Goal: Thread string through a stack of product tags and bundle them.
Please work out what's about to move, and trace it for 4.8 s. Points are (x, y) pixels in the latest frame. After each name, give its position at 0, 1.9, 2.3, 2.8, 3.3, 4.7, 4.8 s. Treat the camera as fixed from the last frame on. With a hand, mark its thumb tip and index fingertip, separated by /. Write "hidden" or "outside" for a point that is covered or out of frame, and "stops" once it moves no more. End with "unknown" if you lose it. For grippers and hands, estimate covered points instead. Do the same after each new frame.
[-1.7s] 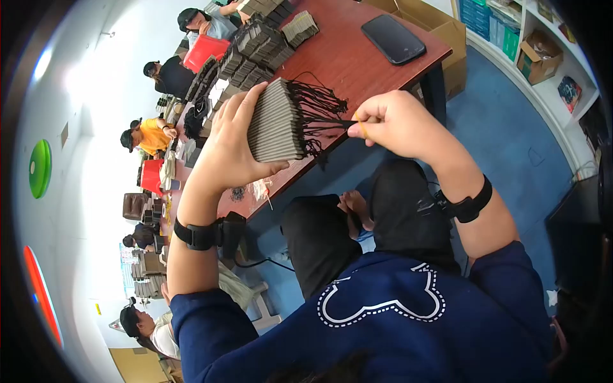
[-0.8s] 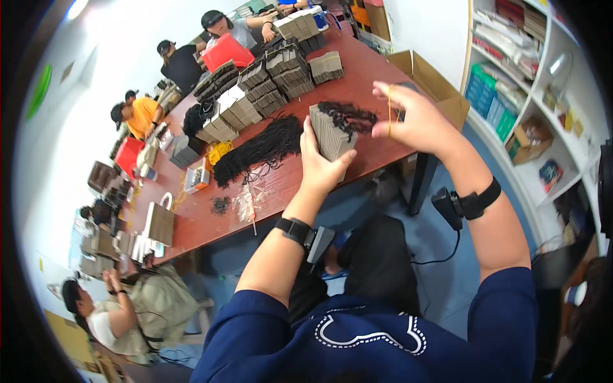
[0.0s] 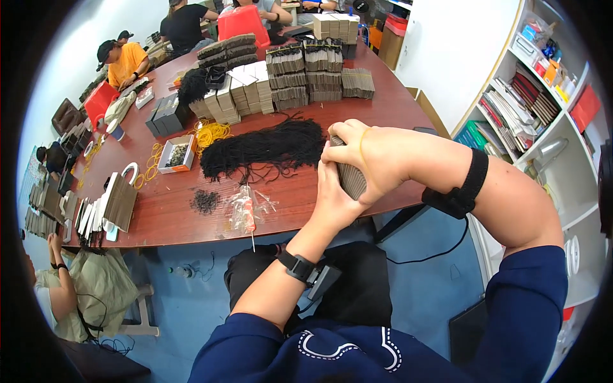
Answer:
stack of grey tags with black strings: (349, 172) (351, 197) (344, 181) (343, 181) (351, 184) (340, 170) (342, 171)
yellow rubber band: (364, 153) (354, 143) (341, 182) (330, 224) (313, 204) hidden hidden
left hand: (378, 192)/(337, 141) (335, 181)/(346, 168) (313, 174)/(309, 168) (306, 244)/(302, 240) (254, 230)/(262, 241) (357, 168)/(345, 141) (355, 172)/(350, 140)
right hand: (366, 198)/(333, 158) (367, 197)/(338, 165) (369, 194)/(339, 164) (366, 195)/(340, 166) (366, 201)/(348, 163) (355, 132)/(356, 131) (360, 135)/(358, 141)

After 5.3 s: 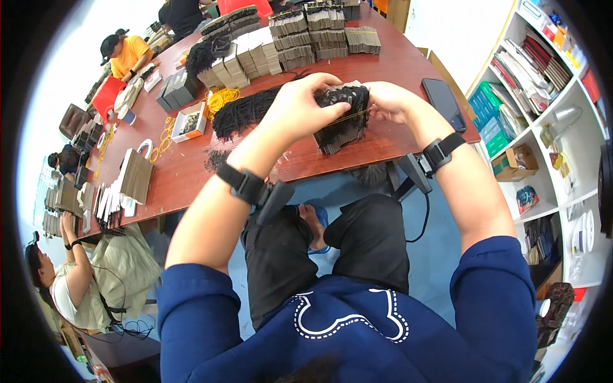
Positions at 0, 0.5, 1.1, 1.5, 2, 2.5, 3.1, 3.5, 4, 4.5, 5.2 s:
stack of grey tags with black strings: (341, 117) (328, 112) (387, 29) (367, 32) (373, 36) (382, 39) (362, 37) stops
yellow rubber band: (347, 117) (333, 113) (385, 19) (366, 23) (372, 29) hidden hidden hidden hidden hidden hidden
left hand: (342, 113)/(336, 84) (338, 134)/(328, 111) (325, 252)/(332, 241) (316, 241)/(316, 228) (313, 236)/(311, 223) (315, 242)/(316, 226) (244, 241)/(255, 239) (187, 106)/(185, 100) (202, 60)/(185, 56) (200, 61)/(200, 50) (156, 117)/(161, 103)
right hand: (351, 98)/(351, 105) (345, 144)/(339, 117) (387, 32)/(391, 38) (364, 32)/(377, 36) (382, 31)/(387, 43) (388, 32)/(385, 31) (392, 30)/(389, 32) (367, 115)/(362, 116) (359, 124)/(354, 130) (356, 127)/(352, 133) (360, 126)/(355, 135)

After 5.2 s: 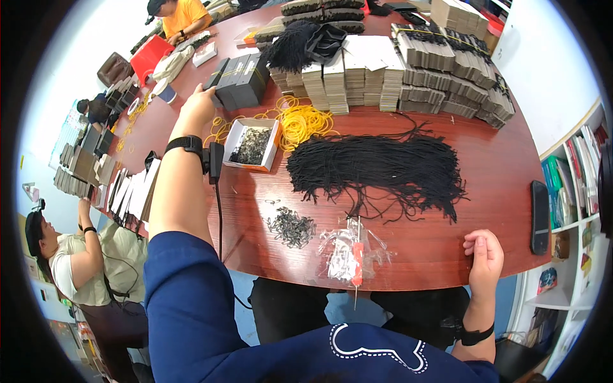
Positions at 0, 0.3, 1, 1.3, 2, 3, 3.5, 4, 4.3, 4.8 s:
stack of black tags: (216, 77) (218, 76) (197, 86) (172, 109) (208, 230) (317, 360) (313, 337) (300, 342) (299, 334) (297, 331)
yellow rubber band: hidden hidden (199, 84) (182, 101) (217, 223) (320, 360) (317, 337) (301, 345) (300, 339) (296, 335)
left hand: (204, 104)/(215, 86) (207, 93)/(204, 78) (194, 96)/(188, 87) (172, 126)/(160, 110) (223, 242)/(194, 219) (295, 359)/(297, 326) (303, 341)/(292, 339) (282, 341)/(276, 344) (285, 340)/(279, 339) (278, 335)/(273, 337)
right hand: (478, 236)/(467, 241) (483, 239)/(472, 245) (479, 232)/(469, 240) (482, 220)/(472, 226) (323, 323)/(316, 313) (355, 372)/(324, 354) (324, 359)/(306, 328) (309, 362)/(297, 332) (304, 354)/(294, 329) (302, 353)/(296, 328)

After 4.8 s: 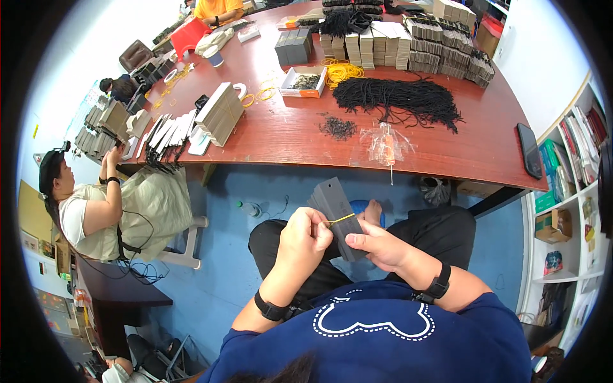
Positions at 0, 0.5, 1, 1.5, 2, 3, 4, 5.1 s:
stack of black tags: (340, 218) (340, 240) (364, 248) (344, 182) (263, 108) (251, 127) (241, 121) (274, 115)
yellow rubber band: (340, 219) (313, 220) (263, 76) hidden hidden hidden hidden hidden
left hand: (321, 223)/(317, 222) (290, 199)/(287, 203) (260, 92)/(254, 69) (348, 198)/(352, 182) (270, 107)/(269, 115) (250, 117)/(252, 126) (240, 136)/(227, 101) (278, 129)/(263, 124)
right hand: (346, 237)/(334, 228) (359, 260)/(340, 241) (381, 271)/(361, 241) (342, 219)/(349, 182) (399, 239)/(402, 198) (516, 154)/(532, 145) (469, 143)/(478, 121) (476, 141)/(482, 124)

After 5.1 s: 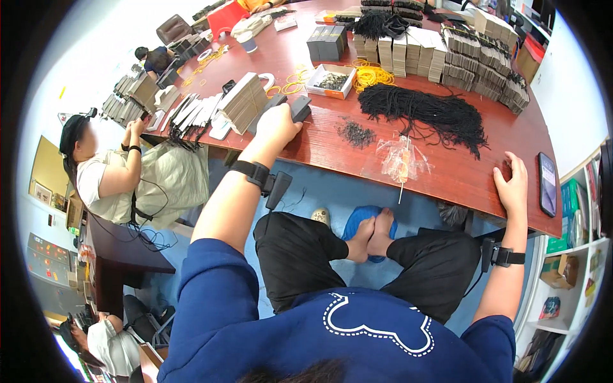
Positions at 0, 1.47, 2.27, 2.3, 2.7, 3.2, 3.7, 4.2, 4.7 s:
stack of black tags: (298, 109) (289, 112) (295, 119) (295, 119) (301, 124) (369, 212) (391, 214) (395, 210) (397, 196)
left hand: (299, 125)/(286, 117) (291, 117)/(276, 112) (309, 124)/(296, 111) (308, 124)/(296, 111) (316, 130)/(306, 117) (371, 220)/(367, 200) (386, 221)/(391, 204) (388, 214)/(391, 201) (392, 200)/(390, 194)
right hand: (499, 170)/(508, 153) (501, 172)/(507, 157) (500, 171)/(505, 161) (500, 171)/(505, 162) (511, 171)/(513, 166) (368, 226)/(377, 213) (392, 224)/(395, 213) (396, 221)/(398, 211) (396, 206)/(399, 198)

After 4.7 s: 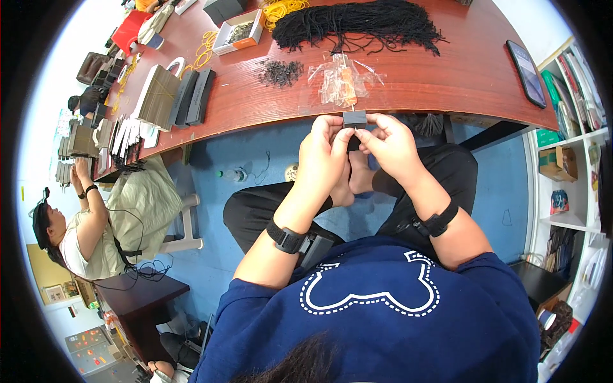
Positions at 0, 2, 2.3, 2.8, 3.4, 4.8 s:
stack of beige tags: (158, 98) (215, 88) (216, 80) (219, 86) (213, 90) (201, 76)
left hand: (349, 130)/(344, 123) (218, 113)/(197, 102) (217, 106)/(199, 102) (214, 109)/(196, 104) (219, 111)/(182, 85) (211, 106)/(180, 58)
right hand: (357, 135)/(358, 124) (230, 79)/(236, 75) (233, 65)/(239, 66) (254, 45)/(258, 46) (263, 63)/(262, 73) (253, 23)/(262, 30)

